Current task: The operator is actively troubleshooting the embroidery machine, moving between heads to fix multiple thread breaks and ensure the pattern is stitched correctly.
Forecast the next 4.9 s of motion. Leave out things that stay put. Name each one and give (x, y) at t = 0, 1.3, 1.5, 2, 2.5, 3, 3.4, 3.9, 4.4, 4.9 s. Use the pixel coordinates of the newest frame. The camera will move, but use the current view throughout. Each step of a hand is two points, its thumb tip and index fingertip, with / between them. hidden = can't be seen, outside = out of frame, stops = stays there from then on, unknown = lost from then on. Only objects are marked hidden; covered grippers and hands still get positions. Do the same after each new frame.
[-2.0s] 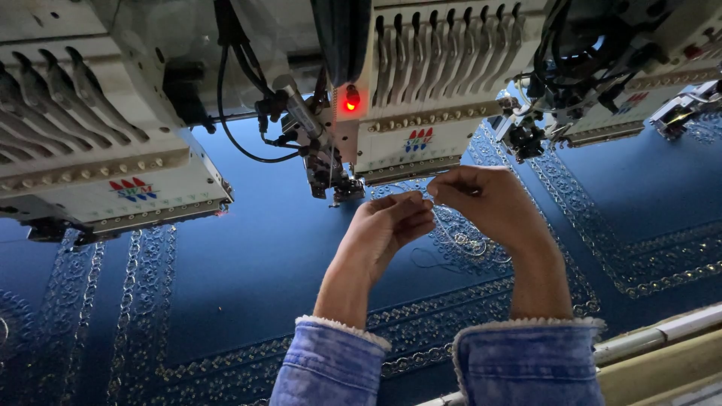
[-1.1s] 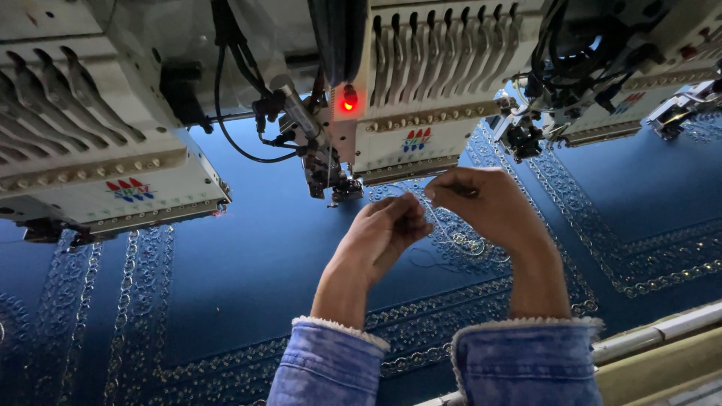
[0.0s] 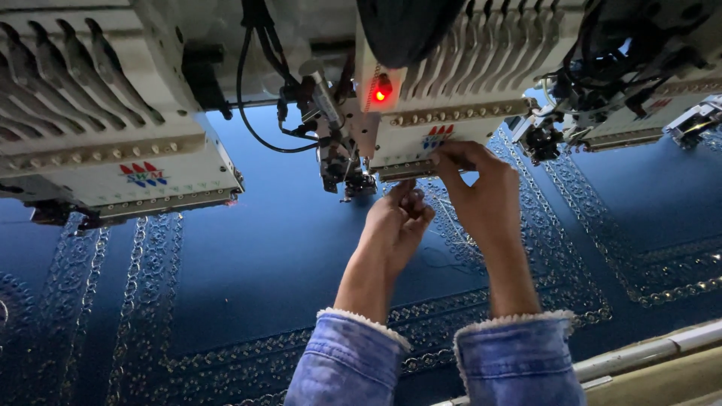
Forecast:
thin dark blue embroidery thread: (426, 175) (424, 181) (421, 182) (433, 219) (430, 225) (407, 239) (406, 211) stops
left hand: (407, 182)/(410, 190) (417, 178)/(424, 181) (417, 179)/(423, 182) (431, 233)/(428, 243) (420, 194)/(425, 187) (410, 235)/(413, 234) (402, 205)/(406, 202) (384, 187)/(397, 207) (401, 201)/(406, 209) (400, 207)/(406, 204)
right hand: (441, 155)/(439, 147) (435, 160)/(433, 158) (429, 165)/(428, 165) (439, 174)/(440, 170) (436, 261)/(430, 258) (405, 256)/(395, 249) (422, 208)/(415, 214) (421, 203)/(416, 205) (421, 207)/(416, 208) (416, 209)/(414, 208)

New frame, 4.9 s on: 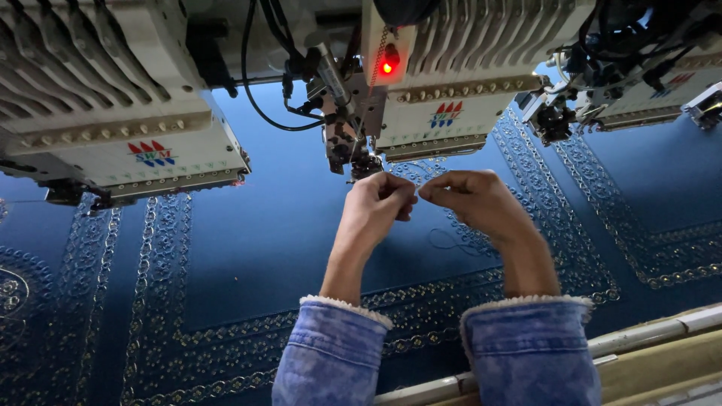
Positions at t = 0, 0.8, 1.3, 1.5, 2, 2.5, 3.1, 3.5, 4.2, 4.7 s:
thin dark blue embroidery thread: (416, 193) (411, 188) (407, 190) (413, 183) (422, 165) (422, 211) (408, 227) (416, 193) stops
left hand: (410, 191)/(416, 188) (402, 182)/(405, 186) (400, 177)/(401, 183) (396, 169)/(395, 178) (406, 190)/(408, 161) (428, 182)/(430, 180) (423, 219)/(420, 215) (411, 191)/(411, 186) (416, 180)/(424, 206) (398, 194)/(409, 185)
right hand: (426, 193)/(424, 193) (420, 186)/(417, 184) (413, 186)/(412, 185) (421, 184)/(422, 182) (430, 166)/(437, 165) (422, 240)/(413, 232) (400, 237)/(396, 231) (428, 192)/(421, 197) (429, 191)/(422, 190) (424, 189)/(422, 185)

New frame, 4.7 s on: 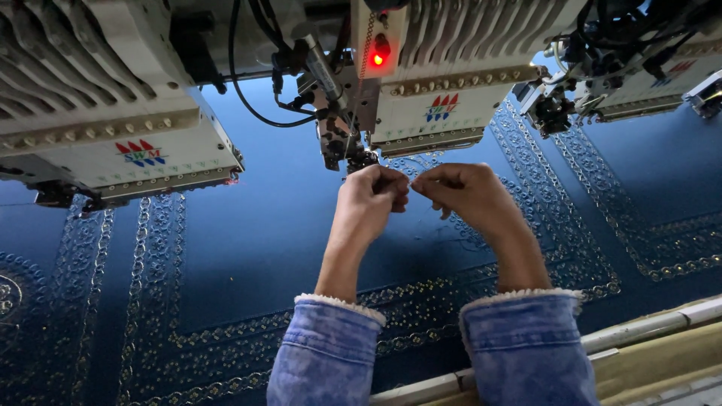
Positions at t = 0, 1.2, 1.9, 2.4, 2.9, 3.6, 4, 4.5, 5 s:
thin dark blue embroidery thread: (411, 184) (408, 179) (418, 164) (410, 168) (411, 168) stops
left hand: (393, 189)/(404, 179) (383, 166)/(389, 174) (399, 194)/(404, 159) (403, 194)/(397, 163) (403, 193)/(396, 161) (402, 193)/(395, 161) (402, 192)/(395, 161) (402, 192)/(396, 159) (404, 195)/(402, 163)
right hand: (419, 184)/(417, 180) (416, 178)/(417, 176) (423, 169)/(428, 162) (415, 170)/(420, 164) (415, 172)/(421, 164) (416, 171)/(420, 163) (418, 170)/(421, 161) (421, 166)/(421, 161) (416, 169)/(420, 161)

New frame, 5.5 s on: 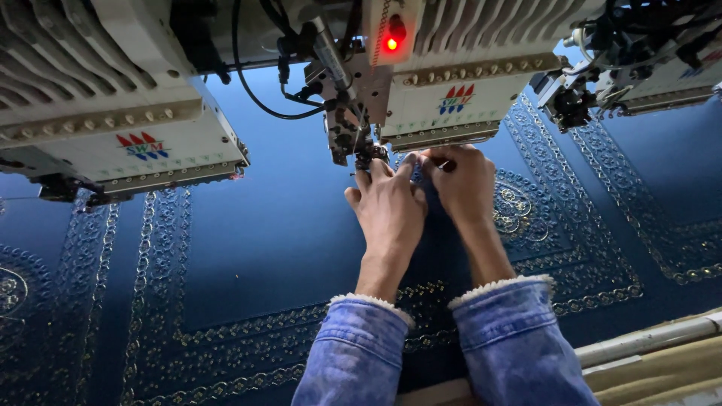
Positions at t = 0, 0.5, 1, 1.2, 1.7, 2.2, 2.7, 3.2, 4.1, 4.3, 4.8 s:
thin dark blue embroidery thread: (417, 157) (414, 157) (414, 157) (419, 153) (419, 162) (426, 199) (433, 176) (428, 196) (437, 184) (432, 190) (414, 168)
left hand: (415, 192)/(410, 161) (411, 187)/(398, 158) (413, 162)/(413, 156) (413, 158)/(417, 154) (410, 164)/(421, 175) (435, 224)/(441, 237) (411, 157)/(420, 156) (426, 199)/(432, 228) (420, 204)/(441, 200) (451, 239)/(461, 243) (415, 207)/(428, 211)
right hand: (423, 164)/(424, 156) (423, 163)/(424, 154) (430, 170)/(421, 158) (425, 173)/(421, 153) (442, 169)/(426, 153) (425, 176)/(422, 171) (443, 182)/(432, 179) (427, 167)/(423, 173) (448, 168)/(440, 174) (429, 153)/(425, 170) (423, 139)/(420, 150)

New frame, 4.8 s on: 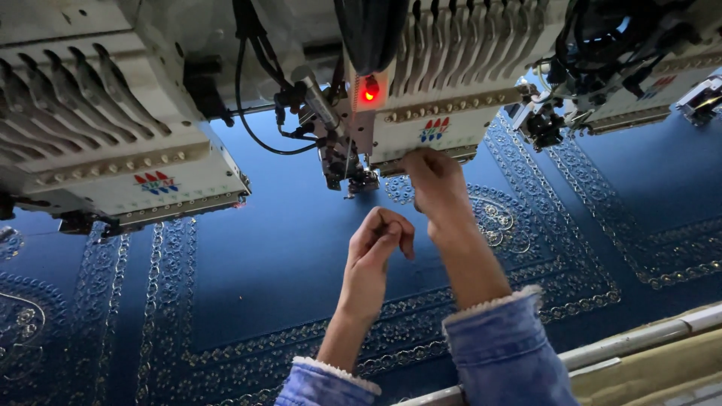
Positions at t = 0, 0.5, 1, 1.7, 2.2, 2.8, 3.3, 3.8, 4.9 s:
left hand: (401, 228)/(413, 231) (429, 270)/(431, 249) (422, 311)/(424, 323) unknown
right hand: (409, 164)/(406, 175) (455, 180)/(439, 173) (416, 369)/(397, 288) unknown

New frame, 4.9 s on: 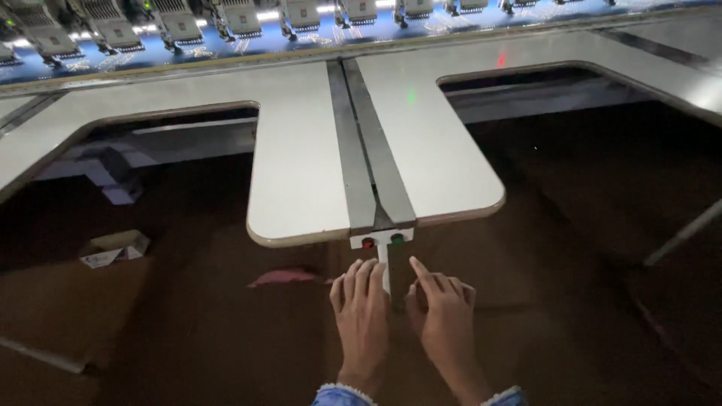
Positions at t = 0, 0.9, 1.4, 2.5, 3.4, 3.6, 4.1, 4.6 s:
left hand: (381, 290)/(384, 266) (392, 285)/(388, 269) (525, 95)/(510, 58) outside outside outside (537, 4)/(535, 2) (533, 9)/(531, 12)
right hand: (411, 289)/(412, 259) (407, 284)/(409, 266) (567, 89)/(576, 62) outside outside outside outside outside

